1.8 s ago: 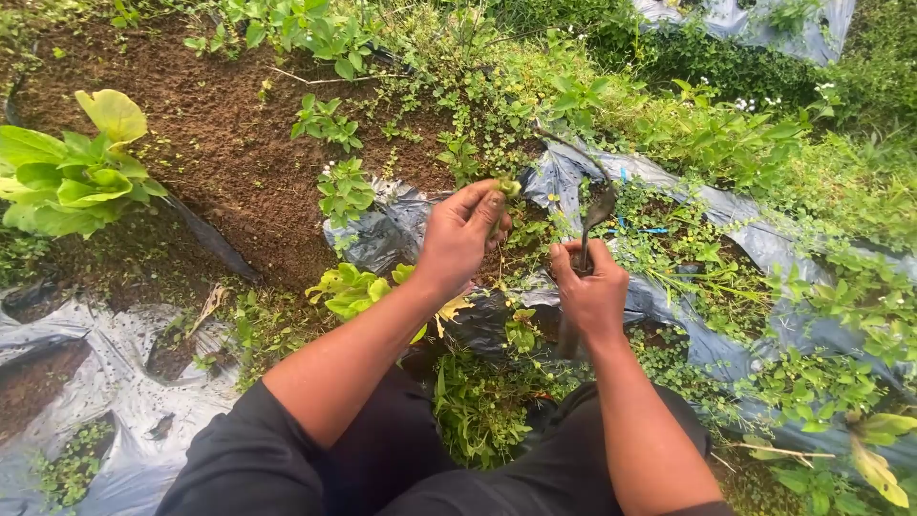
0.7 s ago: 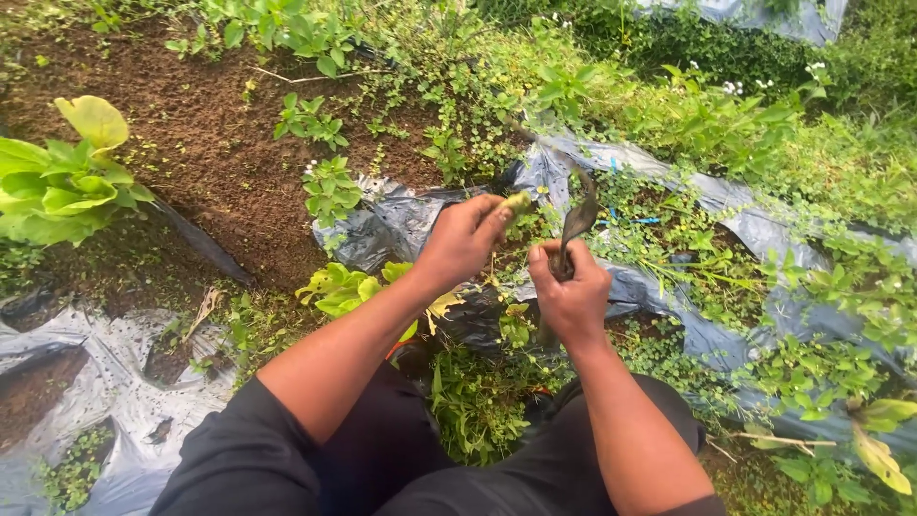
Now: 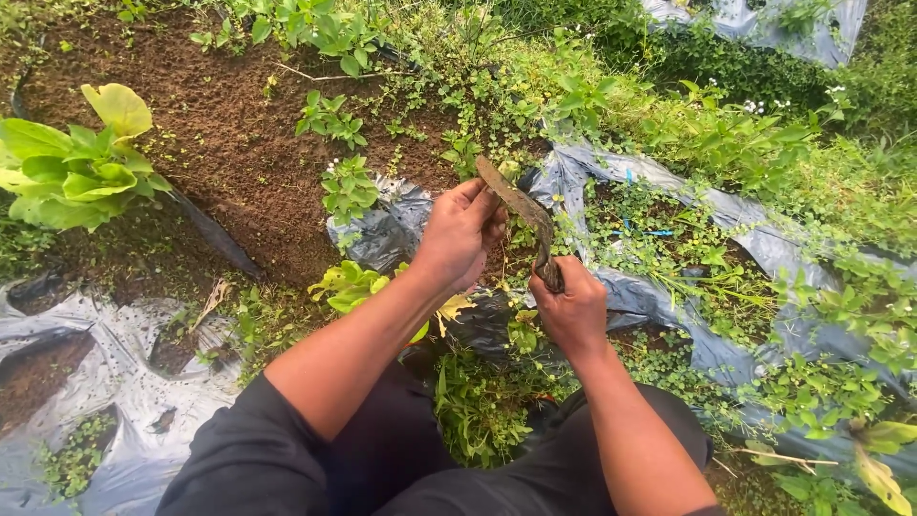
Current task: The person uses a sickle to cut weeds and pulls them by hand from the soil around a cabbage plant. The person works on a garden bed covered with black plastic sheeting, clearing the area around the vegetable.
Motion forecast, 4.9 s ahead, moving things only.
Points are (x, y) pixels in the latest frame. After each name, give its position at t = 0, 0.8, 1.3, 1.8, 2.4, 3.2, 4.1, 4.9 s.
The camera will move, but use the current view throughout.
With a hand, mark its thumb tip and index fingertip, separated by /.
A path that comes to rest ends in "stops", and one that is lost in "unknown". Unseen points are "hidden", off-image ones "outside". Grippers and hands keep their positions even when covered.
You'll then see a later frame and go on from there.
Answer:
sickle with wooden handle: (545, 254) (601, 235) (598, 236) (562, 252) (545, 251) (602, 232) (560, 251) (566, 230)
small crumpled green leaf: (496, 198) (553, 224) (549, 249) (512, 181) (497, 173) hidden (513, 187) (519, 171)
left hand: (494, 188)/(501, 194) (534, 234)/(542, 223) (532, 257)/(542, 249) (504, 194)/(518, 192) (493, 185)/(500, 186) (546, 250)/(553, 243) (506, 195)/(520, 189) (513, 188)/(524, 189)
right hand: (536, 268)/(543, 279) (551, 249)/(558, 233) (550, 256)/(554, 242) (544, 262)/(548, 277) (534, 265)/(542, 281) (553, 246)/(557, 238) (535, 263)/(541, 275) (546, 253)/(547, 270)

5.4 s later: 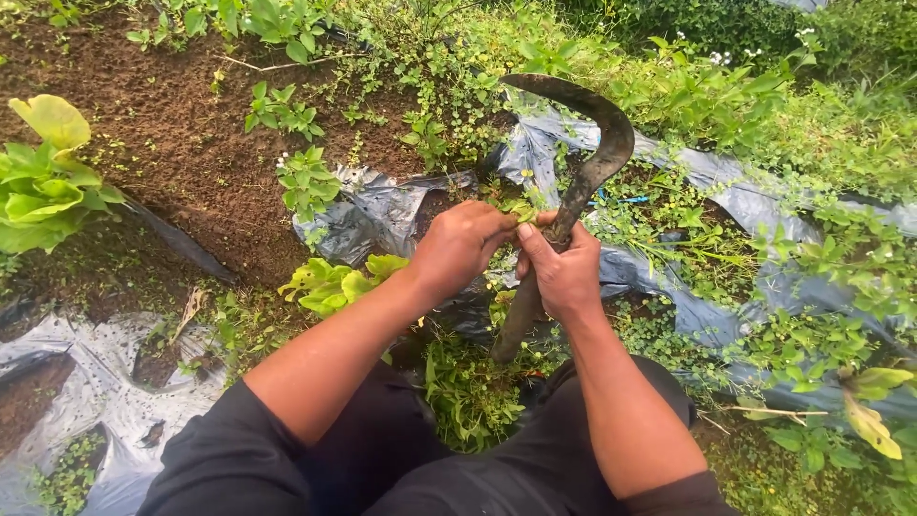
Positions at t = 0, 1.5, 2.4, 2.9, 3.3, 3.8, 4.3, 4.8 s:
sickle with wooden handle: (569, 211) (510, 233) (571, 211) (588, 214) (614, 217) (640, 221) (645, 226) (641, 231)
small crumpled green leaf: (523, 214) (456, 141) (528, 209) hidden hidden hidden hidden hidden
left hand: (508, 229)/(515, 227) (449, 167)/(452, 169) (512, 242)/(517, 239) (495, 243)/(506, 240) (517, 289)/(533, 281) (454, 205)/(459, 205) (475, 198)/(507, 183) (453, 203)/(481, 195)
right hand: (524, 225)/(531, 218) (500, 252)/(510, 262) (526, 226)/(530, 217) (541, 229)/(541, 224) (565, 233)/(565, 228) (594, 226)/(594, 221) (602, 230)/(607, 225) (597, 238)/(599, 233)

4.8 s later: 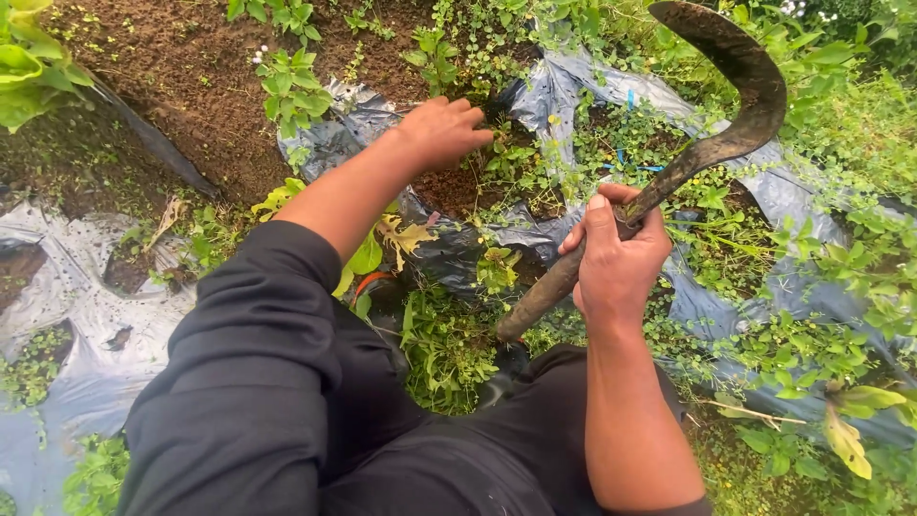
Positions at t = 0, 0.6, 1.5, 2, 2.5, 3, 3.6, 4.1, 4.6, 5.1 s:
sickle with wooden handle: (648, 198) (626, 183) (515, 160) (468, 154) (503, 138) (449, 134) (360, 106) (345, 117) (355, 112) (352, 103)
bunch of leafy weeds: (292, 90) (292, 90) (292, 90) (292, 90) (298, 92) (303, 94) (308, 102) (297, 95) (289, 80) (299, 72)
left hand: (452, 142)/(484, 139) (480, 118)/(468, 121) (427, 69)/(426, 103) (444, 104)/(423, 102) (379, 70)/(359, 66) (303, 119)/(287, 105) (301, 99)/(308, 114) (297, 92)/(296, 108) (289, 78)/(289, 89) (308, 57)/(283, 75)
right hand: (597, 198)/(601, 193) (572, 187)/(577, 185) (495, 161)/(508, 159) (458, 168)/(459, 173) (482, 152)/(489, 151) (434, 161)/(442, 156) (344, 121)/(366, 109) (341, 135)/(356, 129) (348, 125)/(358, 123) (346, 116)/(349, 117)

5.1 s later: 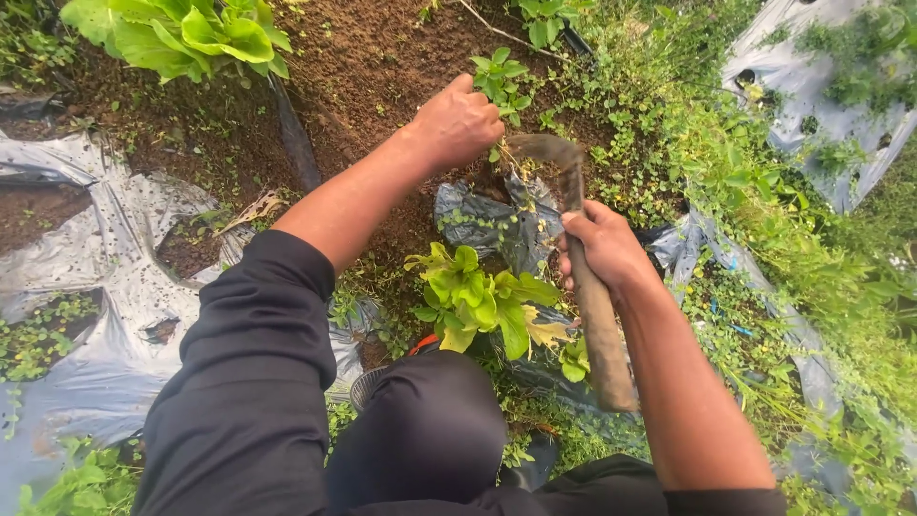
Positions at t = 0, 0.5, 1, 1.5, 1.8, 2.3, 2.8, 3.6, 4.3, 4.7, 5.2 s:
sickle with wooden handle: (573, 209) (620, 213) (617, 178) (571, 139) (569, 137) (552, 176) (687, 257) (814, 363) (785, 360) (708, 326) (685, 314)
bunch of leafy weeds: (500, 148) (518, 105) (516, 145) (505, 105) (511, 105) (512, 105) (532, 116) (673, 161) (608, 175) stops
left hand: (499, 132)/(470, 138) (506, 74)/(497, 88) (495, 138)/(505, 137) (478, 103)/(477, 101) (484, 97)/(482, 106) (489, 88)/(486, 99) (522, 85)/(514, 102) (748, 177)/(704, 176) (578, 134)/(580, 128) (434, 221)/(456, 192) (429, 210)/(429, 207)
right hand: (568, 220)/(558, 216) (611, 219)/(606, 214) (603, 181)/(607, 186) (558, 139)/(553, 153) (557, 140)/(555, 156) (541, 189)/(542, 198) (660, 270)/(657, 284) (787, 358)/(774, 367) (762, 359)/(754, 365) (684, 333)/(682, 339) (662, 320)/(666, 331)

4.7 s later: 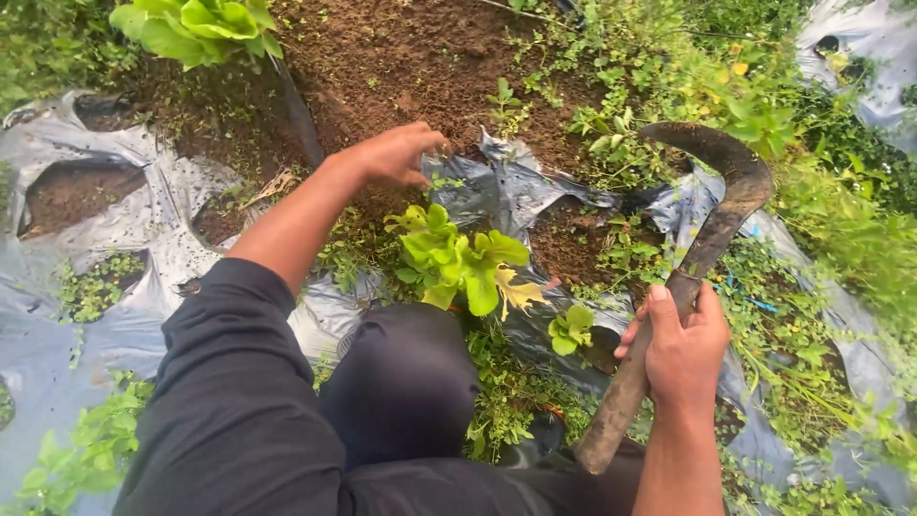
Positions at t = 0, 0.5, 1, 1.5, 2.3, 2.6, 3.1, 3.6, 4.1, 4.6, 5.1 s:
sickle with wooden handle: (686, 278) (664, 267) (619, 260) (616, 258) (627, 259) (633, 264) (641, 270) (713, 286) (757, 315) (816, 337) (878, 372)
bunch of leafy weeds: (613, 140) (613, 140) (613, 140) (613, 140) (613, 140) (613, 140) (613, 140) (613, 140) (649, 172) (646, 137) hidden
left hand: (423, 185)/(445, 157) (421, 177)/(421, 174) (417, 193)/(417, 184) (381, 177)/(390, 160) (521, 125)/(513, 126) (508, 121)/(507, 124) (503, 139)/(520, 131) (555, 110)/(588, 101) (658, 151)/(642, 164) (670, 108)/(668, 121) (676, 220)/(695, 205)
right hand: (660, 285)/(660, 293) (639, 274)/(644, 286) (597, 271)/(601, 284) (595, 271)/(597, 282) (603, 275)/(611, 262) (607, 279)/(615, 265) (611, 285)/(615, 274) (678, 294)/(681, 297) (719, 319)/(720, 322) (776, 338)/(775, 346) (847, 367)/(853, 351)

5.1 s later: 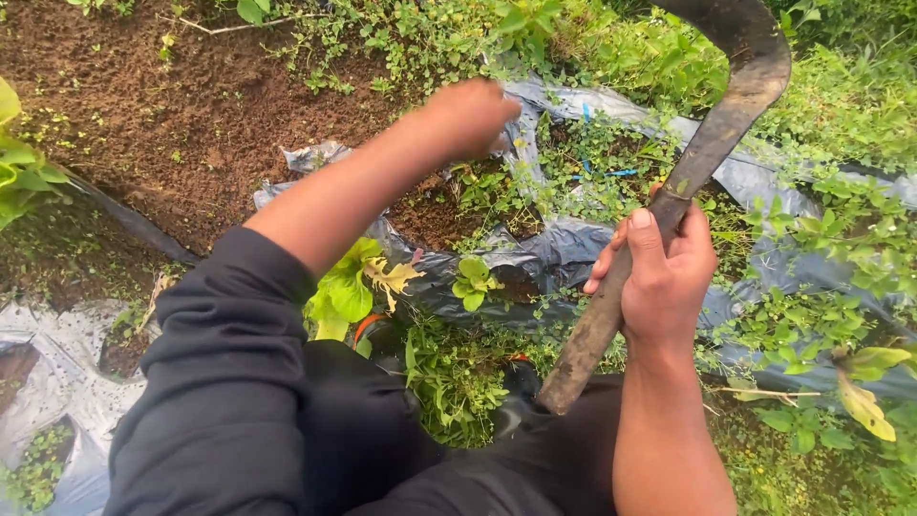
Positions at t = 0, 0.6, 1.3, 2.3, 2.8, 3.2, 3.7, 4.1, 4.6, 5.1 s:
sickle with wooden handle: (671, 201) (671, 193) (626, 198) (646, 240) (580, 227) (570, 224) (566, 231) (563, 217) (549, 221) (549, 227)
left hand: (502, 144)/(512, 121) (522, 193)/(546, 168) (509, 181)/(509, 185) (495, 207)/(491, 171) (467, 186)/(471, 180) (471, 182)/(473, 181) (462, 186)/(468, 183) (484, 174)/(462, 152) (465, 181)/(467, 174) (456, 193)/(464, 176)
right hand: (643, 210)/(648, 192) (637, 204)/(640, 202) (595, 215)/(611, 203) (625, 266)/(632, 244) (572, 257)/(581, 230) (556, 257)/(561, 236) (560, 265)/(559, 256) (553, 244)/(558, 223) (540, 249)/(540, 235) (546, 253)/(544, 242)

